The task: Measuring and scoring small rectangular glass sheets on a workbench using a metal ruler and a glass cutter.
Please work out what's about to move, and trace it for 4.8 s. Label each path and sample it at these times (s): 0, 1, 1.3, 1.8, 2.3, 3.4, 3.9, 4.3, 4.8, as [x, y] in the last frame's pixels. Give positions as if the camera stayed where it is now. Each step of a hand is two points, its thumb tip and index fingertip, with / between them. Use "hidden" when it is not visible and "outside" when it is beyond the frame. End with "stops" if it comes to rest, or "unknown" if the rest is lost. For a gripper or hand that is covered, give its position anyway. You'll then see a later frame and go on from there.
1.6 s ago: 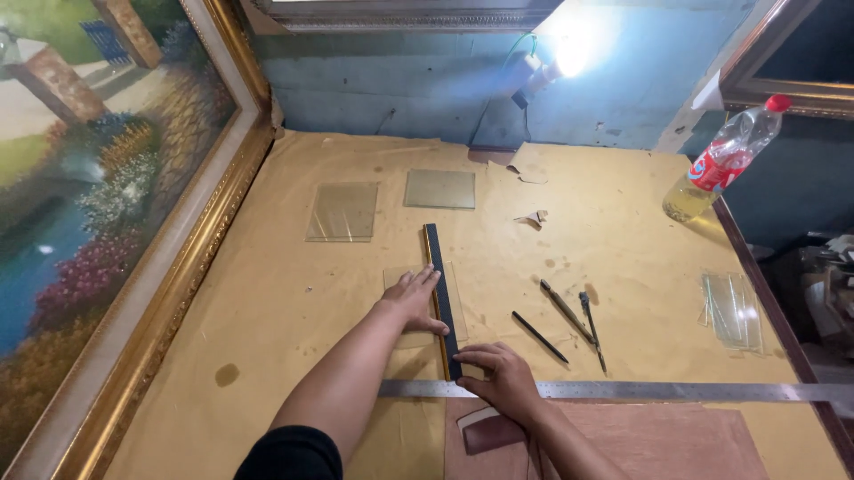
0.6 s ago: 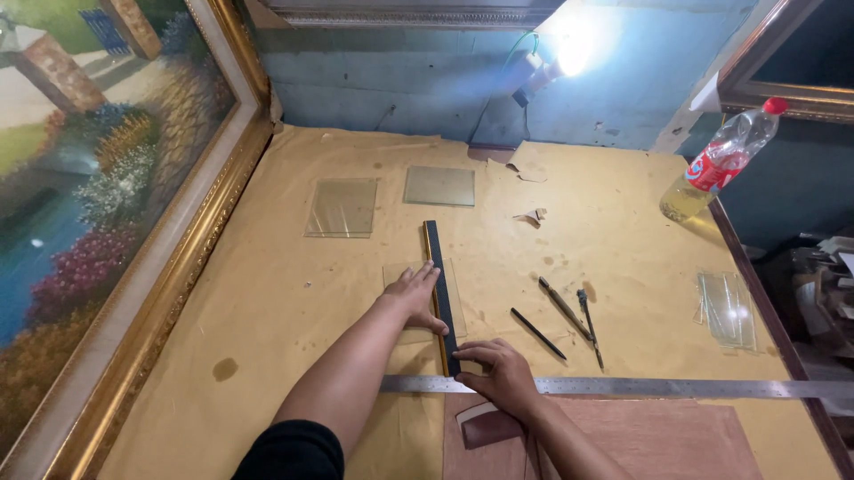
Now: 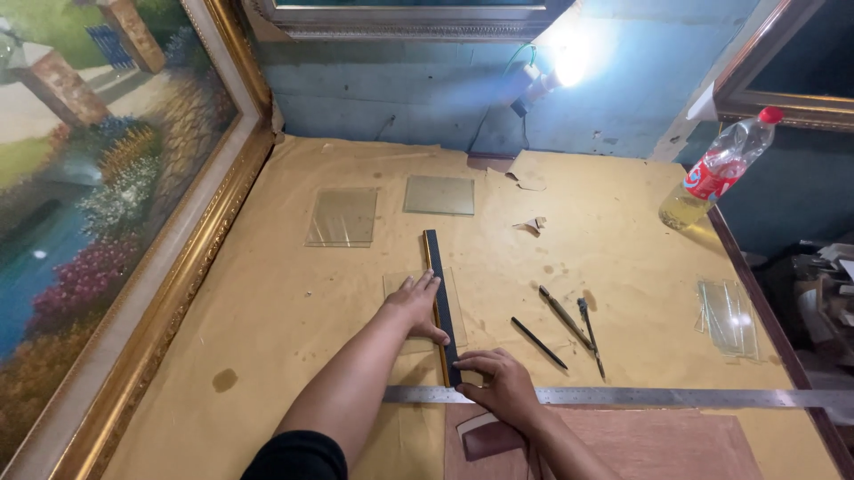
black and gold straightedge bar: [442, 308] [442, 307] [437, 299] [501, 272] stops
long steel ruler: [614, 397] [614, 397] [614, 397] [614, 397] [614, 400] [599, 322] [609, 319] [608, 323] [602, 316]
black marking pen: [539, 343] [539, 343] [539, 343] [539, 343] [539, 343] hidden [530, 340] [512, 302] [468, 271]
left hand: [449, 346]/[437, 274] [449, 345]/[437, 276] [453, 332]/[430, 276] [415, 348]/[411, 311] [432, 357]/[419, 335] [407, 296]/[373, 292] stops
right hand: [456, 387]/[454, 365] [451, 382]/[457, 366] [450, 369]/[465, 351] [539, 328]/[546, 304] [518, 403]/[522, 391] [522, 311]/[515, 299] [529, 348]/[541, 357] [496, 311]/[496, 311] [453, 281]/[448, 280]

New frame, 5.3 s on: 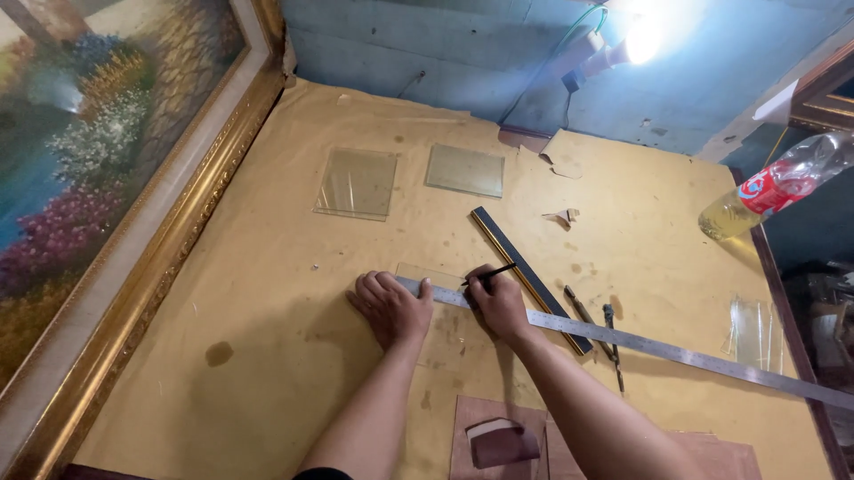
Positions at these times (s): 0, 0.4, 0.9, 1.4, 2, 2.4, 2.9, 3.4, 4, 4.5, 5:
black and gold straightedge bar: [528, 277] [528, 277] [528, 277] [528, 277] [528, 277] [524, 281] [498, 277] [457, 295] stops
long steel ruler: [638, 343] [639, 343] [640, 345] [646, 353] [618, 407] stops
black marking pen: [488, 275] [487, 276] [486, 276] [534, 322] [527, 386] [563, 342] [520, 339] [499, 364] stops
small clear glass sheet: [428, 316] [428, 316] [428, 316] [428, 316] [428, 316] [425, 327] [443, 309] [442, 298] stops
left hand: [423, 288]/[391, 280] [422, 288]/[391, 281] [423, 287]/[391, 281] [429, 288]/[397, 276] [414, 358]/[390, 370] [397, 361]/[400, 330] [439, 333]/[433, 302] [463, 317]/[450, 280] [467, 321]/[458, 275] stops
right hand: [471, 282]/[465, 278] [469, 283]/[464, 279] [469, 284]/[464, 279] [517, 330]/[521, 307] [505, 396]/[505, 379] [546, 356]/[550, 334] [503, 358]/[513, 332] [471, 384]/[480, 340] [479, 387]/[476, 363] stops

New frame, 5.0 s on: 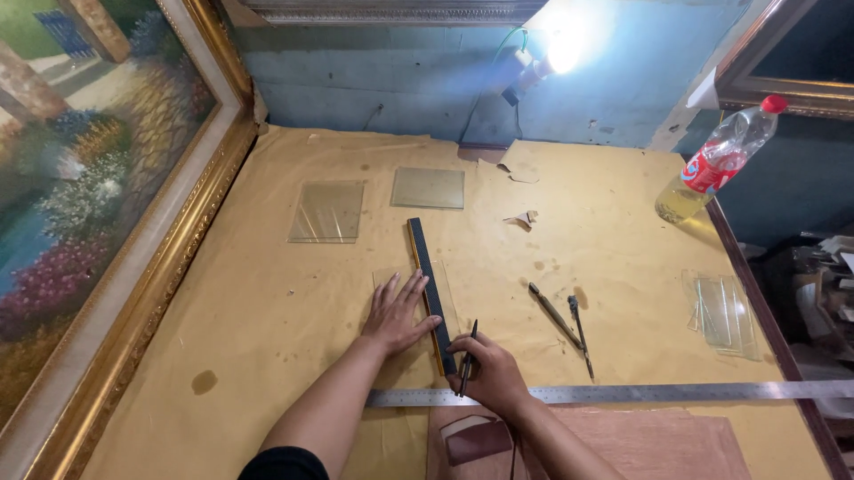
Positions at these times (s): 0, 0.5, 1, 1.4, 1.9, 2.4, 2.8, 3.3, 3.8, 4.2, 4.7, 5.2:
black marking pen: [468, 357] [466, 359] [469, 358] [468, 356] [493, 351] stops
thin dark oil brush: [582, 336] [582, 336] [582, 336] [582, 336] [579, 330] [562, 298] [477, 342] [463, 280] [496, 370] [521, 349] stops
brass-handled glass cutter: [555, 315] [555, 315] [555, 315] [555, 315] [555, 315] [555, 315] [555, 315] [555, 315] [555, 315] [550, 319] [497, 322] [471, 339]
left hand: [439, 318]/[427, 277] [438, 319]/[426, 278] [443, 324]/[426, 277] [445, 343]/[428, 276] stops
right hand: [453, 378]/[449, 354] [449, 378]/[446, 353] [450, 378]/[448, 354] [454, 378]/[450, 351] [567, 328]/[572, 326] [552, 309]/[557, 312] [463, 339]/[469, 335] [442, 277]/[442, 269] [493, 388]/[484, 367] [542, 323]/[555, 323] [490, 320]/[496, 311] [462, 341]/[460, 337]

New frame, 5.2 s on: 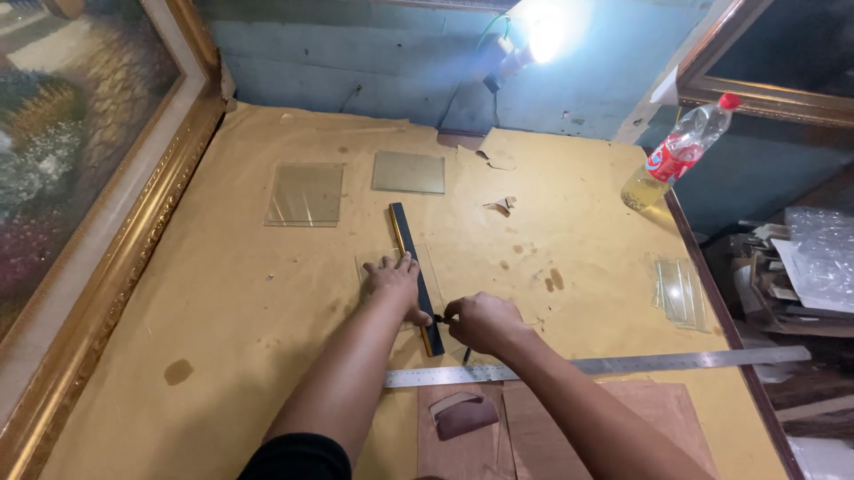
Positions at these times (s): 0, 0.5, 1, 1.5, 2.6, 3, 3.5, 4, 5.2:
black and gold straightedge bar: [415, 277] [415, 279] [415, 278] [415, 278] [414, 277] [415, 279] [410, 279] [484, 262] [489, 263]
brass-handled glass cutter: [458, 321] [429, 245] [427, 241] [425, 240] [430, 259] [458, 327] [440, 309] [529, 289] [541, 296]
small clear glass sheet: [399, 289] [399, 289] [399, 289] [399, 289] [399, 289] [399, 289] [399, 289] [377, 300] [448, 334]
left hand: [430, 321]/[413, 264] [431, 323]/[412, 263] [431, 321]/[411, 263] [430, 321]/[411, 263] [429, 324]/[411, 265] [433, 328]/[418, 270] [392, 327]/[386, 301] [365, 324]/[347, 304] [423, 320]/[423, 303]
right hand: [451, 323]/[447, 319] [421, 246]/[423, 247] [416, 239]/[423, 241] [415, 240]/[426, 240] [416, 265]/[427, 264] [449, 341]/[449, 335] [420, 346]/[445, 335] [506, 322]/[529, 310] [492, 342]/[489, 331]

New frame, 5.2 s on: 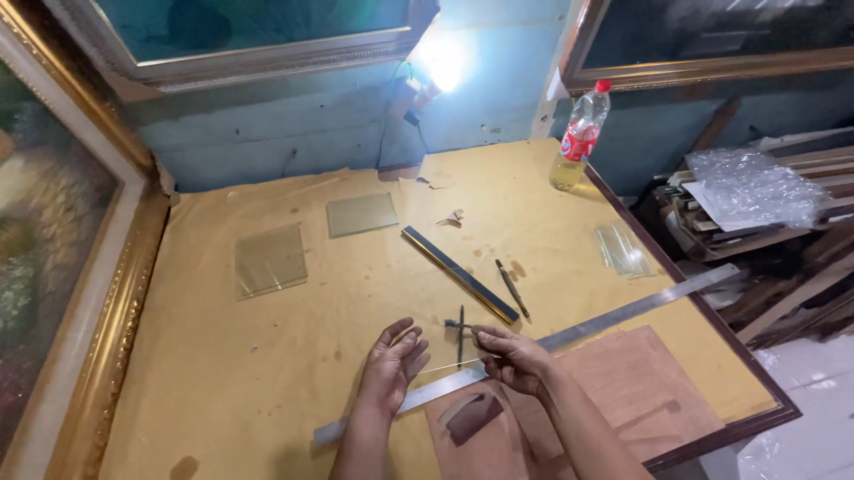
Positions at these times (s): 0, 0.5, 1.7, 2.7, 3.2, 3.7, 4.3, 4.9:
black and gold straightedge bar: [459, 273] [459, 273] [459, 273] [459, 273] [459, 273] [459, 273] [454, 269] [378, 300]
small clear glass sheet: [442, 345] [497, 319] [414, 325] [472, 320] [477, 303] [386, 318] [383, 322] [364, 321]
narrow clear glass strip: hidden hidden [493, 313] [640, 242] hidden hidden hidden hidden
left hand: [415, 336]/[411, 321] [486, 308]/[480, 298] [388, 341]/[377, 334] [480, 319]/[470, 309] [451, 298]/[455, 303] [343, 367]/[347, 330] [396, 351]/[384, 326] [381, 317]/[371, 316]
right hand: [481, 337]/[476, 328] [548, 313]/[546, 313] [493, 321]/[493, 321] [653, 239]/[646, 243] [519, 283]/[507, 290] [418, 310]/[421, 303] [493, 312]/[489, 288] [397, 357]/[406, 341]

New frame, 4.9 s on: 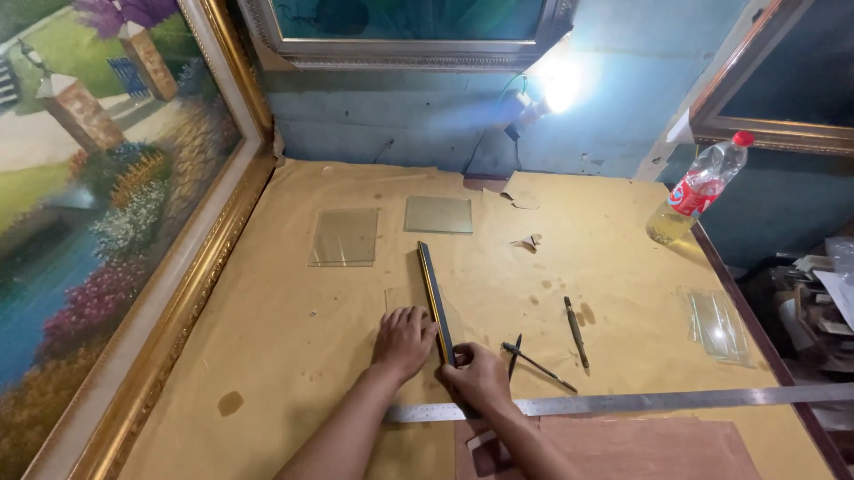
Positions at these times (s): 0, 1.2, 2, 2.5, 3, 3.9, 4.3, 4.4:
thin dark oil brush: [539, 367] [539, 367] [539, 367] [539, 367] [543, 341] [474, 340] [469, 307] [471, 311]
left hand: [436, 324]/[427, 320] [447, 338]/[434, 300] [452, 356]/[436, 298] stops
right hand: [444, 370]/[455, 356] [441, 384]/[453, 354] [445, 387]/[453, 363] [452, 377]/[461, 357] [542, 353]/[546, 348] [463, 334]/[460, 325] [454, 304]/[450, 297] [456, 313]/[454, 307]

